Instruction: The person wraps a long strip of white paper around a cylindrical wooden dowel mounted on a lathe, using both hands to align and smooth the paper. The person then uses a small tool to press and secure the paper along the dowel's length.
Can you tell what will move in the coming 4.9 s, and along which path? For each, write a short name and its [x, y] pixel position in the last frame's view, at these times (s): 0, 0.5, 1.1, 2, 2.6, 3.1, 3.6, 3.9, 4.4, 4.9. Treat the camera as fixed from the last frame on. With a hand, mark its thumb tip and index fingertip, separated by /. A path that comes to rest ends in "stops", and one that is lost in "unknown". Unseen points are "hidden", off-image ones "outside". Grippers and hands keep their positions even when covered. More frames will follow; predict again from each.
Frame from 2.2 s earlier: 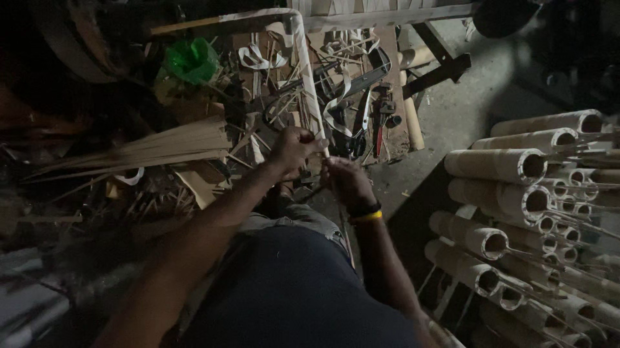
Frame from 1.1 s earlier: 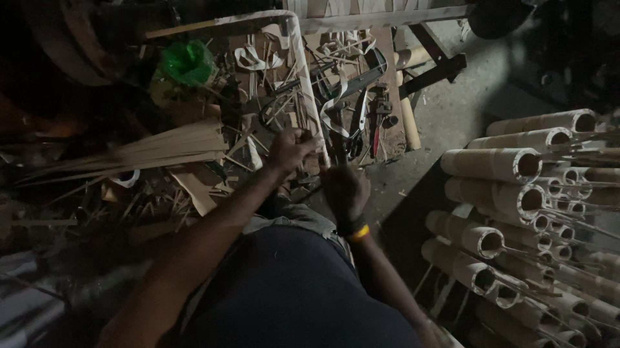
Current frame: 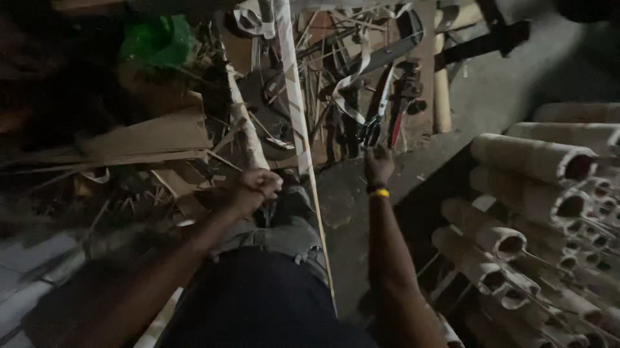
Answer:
black-handled metal scissors: [379, 114] [376, 112] [354, 128] [356, 109] stops
short piece of white tape: hidden hidden hidden [308, 166] [297, 158] [293, 152] [298, 135] [293, 121] [278, 114] [287, 37]
left hand: [278, 181]/[279, 178] [286, 188]/[284, 192] [283, 193]/[280, 186] [306, 169]/[307, 158] [287, 157]/[277, 133] [292, 148]/[300, 151] [293, 156]/[301, 131] [286, 137]/[289, 117] [263, 113]/[272, 114] [276, 62]/[271, 73]
right hand: [364, 138]/[376, 133] [352, 128]/[367, 119] [355, 152]/[360, 157] [322, 171]/[322, 157] [325, 150]/[320, 139] [324, 143]/[320, 137] [323, 129]/[321, 114] [325, 112]/[326, 101] [329, 100]/[334, 88] [326, 30]/[350, 9]

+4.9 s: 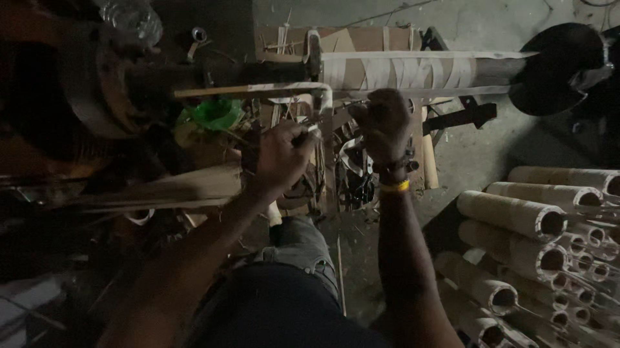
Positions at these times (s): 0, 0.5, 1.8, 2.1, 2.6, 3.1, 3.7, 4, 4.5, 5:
long bent strip wrapped in white paper: [327, 159] [327, 159] [327, 159] [327, 159] [329, 149] [332, 149] [328, 149] [328, 141] stops
cylindrical dowel wrapped in white strips: [417, 74] [417, 74] [417, 74] [417, 74] [431, 73] [430, 71] [424, 76] stops
short piece of white tape: [329, 118] [328, 89] [345, 51] [336, 56] [340, 55] [339, 70] [339, 70] [339, 70] [348, 69] [335, 69]
left hand: [315, 132]/[308, 139] [317, 109]/[312, 117] [342, 57]/[331, 72] [310, 61]/[303, 46] [273, 106]/[282, 87] [309, 87]/[304, 71] [297, 90]/[302, 78] [318, 75]/[315, 59] [350, 75]/[340, 64] [339, 65]/[340, 52]
right hand: [351, 111]/[370, 99] [341, 79]/[356, 67] [336, 68]/[346, 44] [336, 63]/[347, 41] [341, 60]/[351, 43] [388, 60]/[397, 53] [209, 104]/[209, 103] [212, 101]/[211, 103] [252, 162]/[250, 164] [360, 83]/[360, 78]

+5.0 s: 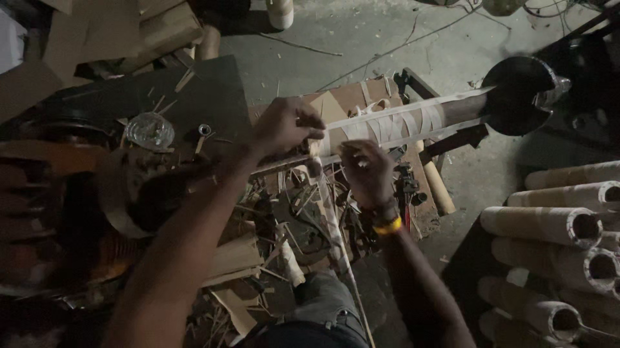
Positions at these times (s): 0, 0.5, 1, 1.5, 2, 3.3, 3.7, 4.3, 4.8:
long bent strip wrapped in white paper: [326, 203] [326, 203] [326, 203] [326, 203] [326, 203] [327, 212] [330, 215] [332, 211] [324, 183]
short piece of white tape: [318, 141] [316, 144] [318, 139] [321, 134] [344, 138] [324, 142] stops
left hand: [321, 138]/[319, 127] [316, 138]/[314, 128] [308, 140]/[311, 129] [318, 132]/[320, 125] [344, 133]/[343, 132] [287, 161]/[281, 150] [287, 164]/[294, 155] [288, 156]/[287, 155] [295, 154]/[291, 150]
right hand: [342, 149]/[341, 145] [335, 163]/[333, 148] [318, 147]/[315, 128] [335, 122]/[336, 113] [344, 156]/[342, 151] [358, 130]/[356, 109] [353, 161]/[347, 136] [327, 190]/[325, 189] [321, 156]/[320, 157]

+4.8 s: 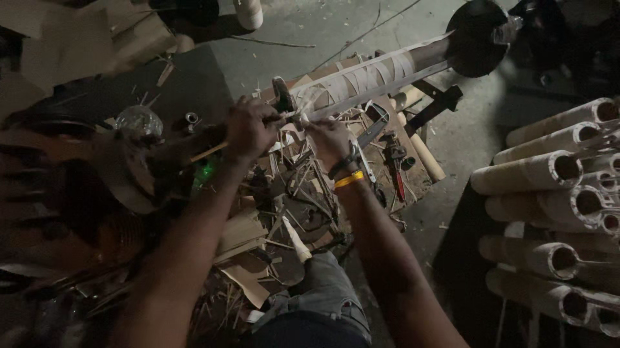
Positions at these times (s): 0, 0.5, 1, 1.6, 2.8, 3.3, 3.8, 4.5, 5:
long bent strip wrapped in white paper: [312, 143] [310, 143] [302, 145] [294, 134] [295, 128] [293, 127] [318, 166] [307, 180] [309, 170]
cylindrical dowel wrapped in white strips: [373, 77] [371, 79] [370, 83] [362, 86] [357, 94] [364, 95] [358, 91] stops
left hand: [280, 120]/[275, 117] [279, 124]/[275, 118] [259, 129]/[257, 115] [261, 127]/[261, 119] [264, 130]/[263, 112] [266, 125]/[259, 115] [262, 134]/[261, 116] [267, 147]/[245, 141] [271, 139]/[258, 138]
right hand: [305, 123]/[305, 125] [305, 127]/[310, 126] [298, 131]/[300, 130] [296, 122]/[300, 126] [298, 116]/[310, 123] [295, 114]/[307, 121] [370, 152]/[370, 162] [335, 195]/[346, 185] [332, 211]/[344, 207]

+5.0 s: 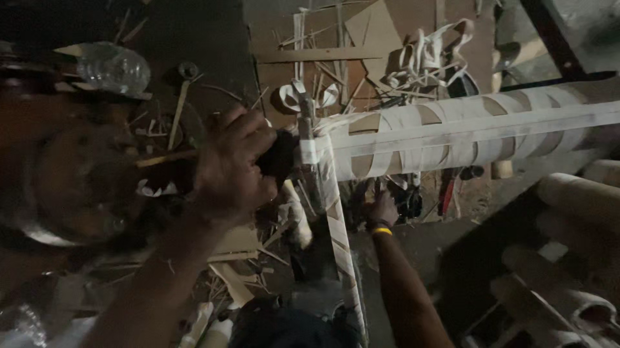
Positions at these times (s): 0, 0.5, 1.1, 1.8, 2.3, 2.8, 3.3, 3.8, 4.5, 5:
long bent strip wrapped in white paper: [335, 217] [340, 221] [336, 226] [341, 234] [341, 237] [340, 225] [342, 229] [347, 221] [358, 199] [352, 177]
cylindrical dowel wrapped in white strips: [455, 133] [455, 133] [455, 133] [455, 133] [455, 133] [455, 133] [455, 133] [486, 125] [496, 110] [490, 111]
small dark hammer: hidden hidden [366, 166] [367, 161] [347, 176] [397, 222] hidden hidden hidden hidden
left hand: [285, 169]/[270, 144] [292, 174]/[280, 143] [299, 177]/[290, 145] [307, 177]/[298, 156] [295, 175]/[289, 155] [294, 182]/[276, 154] [292, 164]/[274, 130] [293, 143]/[284, 102] [293, 108]/[294, 79] [291, 103]/[287, 70]
right hand: [361, 196]/[377, 193] [472, 296]/[444, 257] [381, 232]/[398, 167] [397, 243]/[400, 176] [372, 257]/[369, 189] [387, 245]/[397, 226] [359, 201]/[356, 192] [348, 186]/[341, 186] [365, 173]/[359, 169] [353, 163]/[356, 174]

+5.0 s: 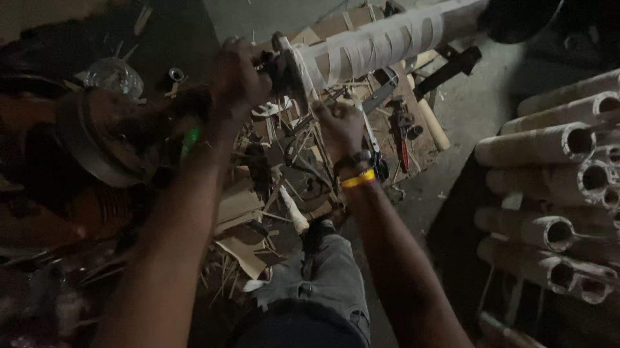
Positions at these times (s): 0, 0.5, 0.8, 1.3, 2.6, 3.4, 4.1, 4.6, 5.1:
long bent strip wrapped in white paper: [318, 121] [313, 107] [292, 88] [285, 78] [290, 70] [310, 95] [300, 86] [300, 84] [298, 80]
cylindrical dowel wrapped in white strips: [387, 43] [388, 41] [364, 49] [357, 44] [377, 42] [375, 46] [361, 50] stops
left hand: [261, 76]/[254, 54] [256, 67]/[255, 61] [242, 62]/[239, 63] [246, 47]/[241, 49] [259, 64]/[257, 69] [265, 68]/[268, 79] [249, 61]/[260, 73] [246, 55]/[262, 67] [245, 48]/[266, 61]
right hand: [316, 103]/[320, 117] [311, 96]/[318, 104] [305, 93]/[307, 104] [299, 79]/[308, 89] [300, 64]/[378, 46] [319, 97]/[323, 103] [309, 99]/[315, 108] stops

